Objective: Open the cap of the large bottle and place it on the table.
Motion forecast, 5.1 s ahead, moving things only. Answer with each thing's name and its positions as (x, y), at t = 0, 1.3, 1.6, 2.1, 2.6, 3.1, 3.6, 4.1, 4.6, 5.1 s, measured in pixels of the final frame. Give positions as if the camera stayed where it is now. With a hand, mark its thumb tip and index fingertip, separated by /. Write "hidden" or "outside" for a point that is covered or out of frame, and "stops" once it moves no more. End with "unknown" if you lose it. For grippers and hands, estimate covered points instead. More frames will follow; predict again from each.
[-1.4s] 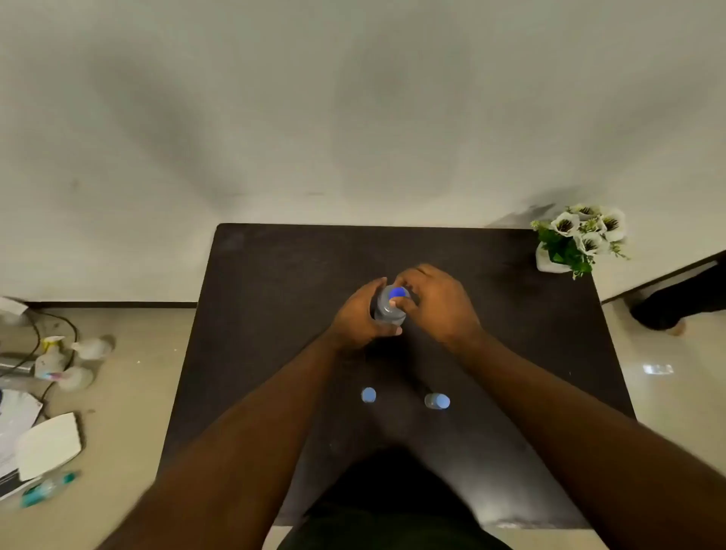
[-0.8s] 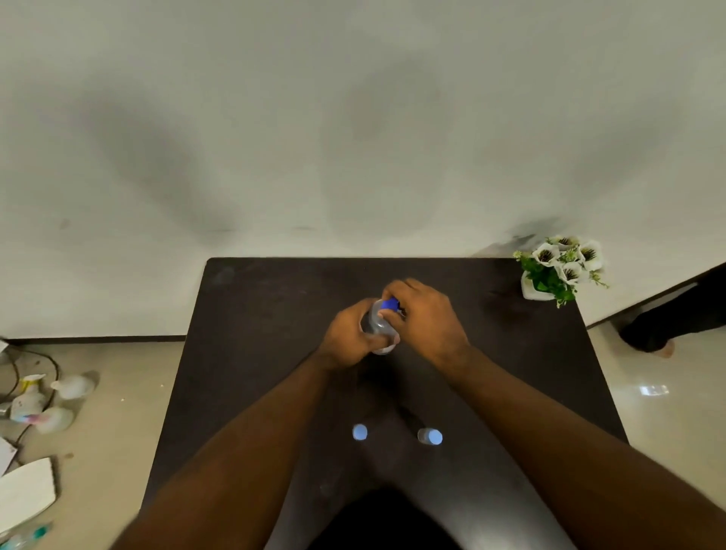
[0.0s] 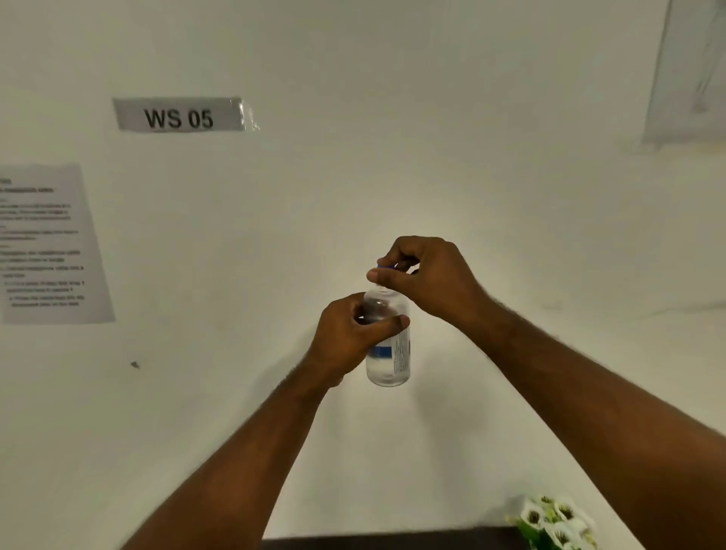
large clear plastic bottle: (388, 338) (402, 288) (402, 293) (402, 297) (395, 314) (374, 412) outside outside outside outside
dark blue bottle cap: (388, 270) (400, 206) (403, 212) (408, 214) (418, 205) (433, 385) outside outside outside outside
left hand: (402, 314)/(389, 300) (421, 258)/(403, 251) (424, 261)/(405, 255) (425, 266)/(407, 258) (416, 290)/(401, 276) (395, 404)/(376, 375) outside/(369, 529) outside outside outside
right hand: (368, 272)/(384, 272) (391, 215)/(396, 201) (384, 221)/(406, 207) (384, 221)/(409, 209) (421, 207)/(414, 184) (426, 397)/(438, 382) outside/(422, 549) outside outside outside

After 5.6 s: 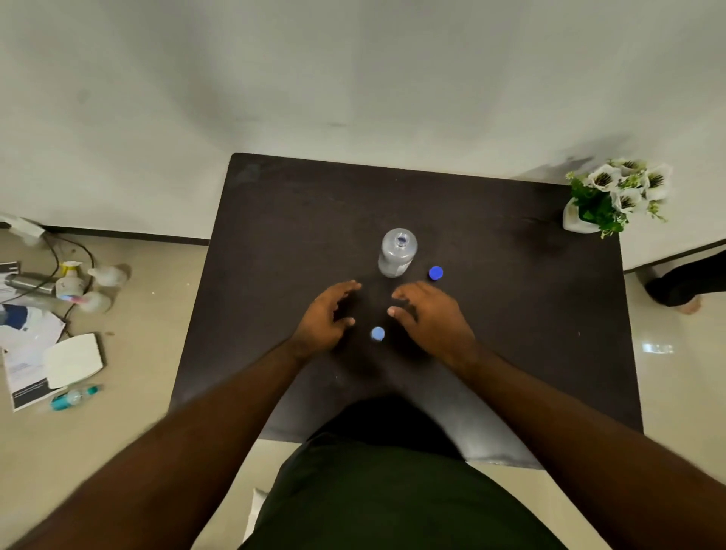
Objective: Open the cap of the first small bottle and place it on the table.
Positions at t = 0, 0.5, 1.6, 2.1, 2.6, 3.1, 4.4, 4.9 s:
small clear bottle: (378, 332) (377, 331) hidden hidden hidden hidden hidden (443, 68)
small light blue cap: (378, 333) (379, 330) hidden hidden hidden hidden hidden outside
left hand: (349, 325)/(356, 286) (391, 339)/(377, 338) unknown
right hand: (394, 310)/(397, 296) (376, 328)/(380, 325) unknown

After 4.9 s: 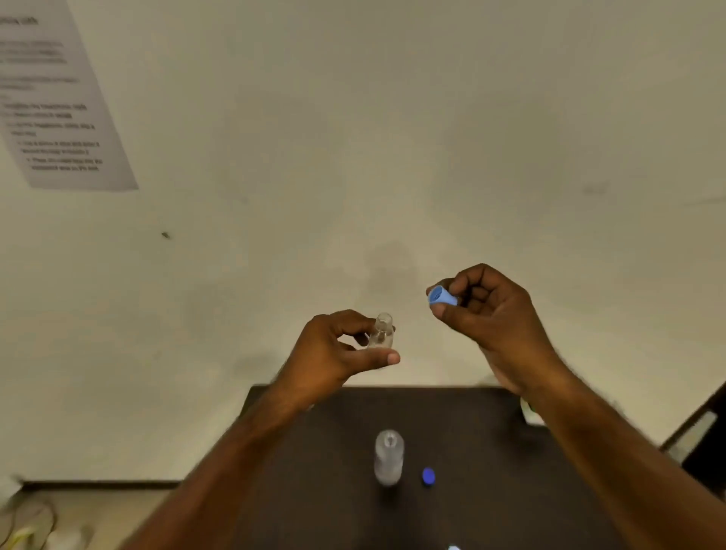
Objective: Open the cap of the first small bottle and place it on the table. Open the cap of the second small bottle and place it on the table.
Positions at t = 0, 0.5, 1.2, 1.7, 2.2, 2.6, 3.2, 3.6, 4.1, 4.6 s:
small clear bottle: (381, 336) (350, 480) (343, 546) outside stops
small light blue cap: (441, 297) (386, 484) outside outside stops
small clear bottle: hidden outside outside outside outside outside outside (447, 434) (449, 283) (457, 173)
small light blue cap: (454, 548) (454, 548) (454, 548) (454, 548) (454, 548) (454, 548) outside (454, 409) (459, 249) (476, 103)
left hand: (398, 352)/(389, 333) (360, 503)/(355, 473) outside/(350, 535) outside/(347, 549) outside outside outside (455, 438)/(455, 442) (468, 286)/(454, 305) (481, 165)/(471, 172)
right hand: (436, 310)/(450, 294) (381, 500)/(385, 480) outside outside outside/(404, 532) outside/(464, 540) outside/(452, 546) (453, 416)/(449, 396) (442, 255)/(461, 245) (482, 100)/(468, 63)

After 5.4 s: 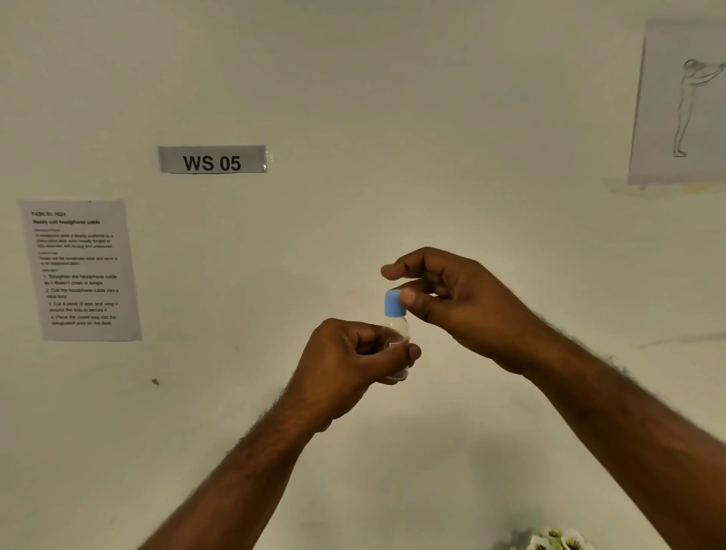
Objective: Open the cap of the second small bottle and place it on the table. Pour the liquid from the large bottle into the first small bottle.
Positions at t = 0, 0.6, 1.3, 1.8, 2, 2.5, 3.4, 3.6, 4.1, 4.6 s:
small clear bottle: (396, 348) (402, 357) outside outside outside outside stops
small light blue cap: (395, 303) (402, 305) (479, 508) outside outside outside outside stops
left hand: (410, 345)/(408, 350) (417, 355)/(411, 356) outside/(430, 546) outside outside outside outside outside outside outside
right hand: (400, 292)/(391, 277) (388, 310)/(387, 289) (477, 518)/(478, 488) outside outside outside outside outside outside outside

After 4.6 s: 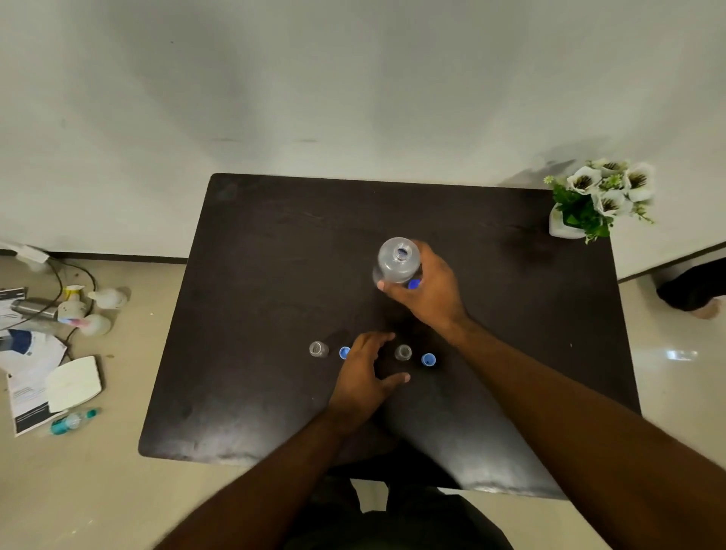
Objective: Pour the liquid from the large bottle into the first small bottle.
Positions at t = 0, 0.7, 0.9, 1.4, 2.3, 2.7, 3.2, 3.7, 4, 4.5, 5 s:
large clear plastic bottle: (397, 263) (488, 353) (489, 351) (533, 215) hidden hidden hidden hidden hidden hidden hidden
small clear bottle: (403, 353) (405, 352) (407, 349) (435, 192) hidden hidden hidden hidden hidden hidden hidden
left hand: (408, 379)/(394, 335) (407, 362)/(405, 347) (412, 357)/(402, 346) (442, 216)/(438, 181) unknown
right hand: (378, 284)/(399, 245) (468, 373)/(496, 336) (467, 373)/(498, 332) (500, 252)/(565, 155) unknown

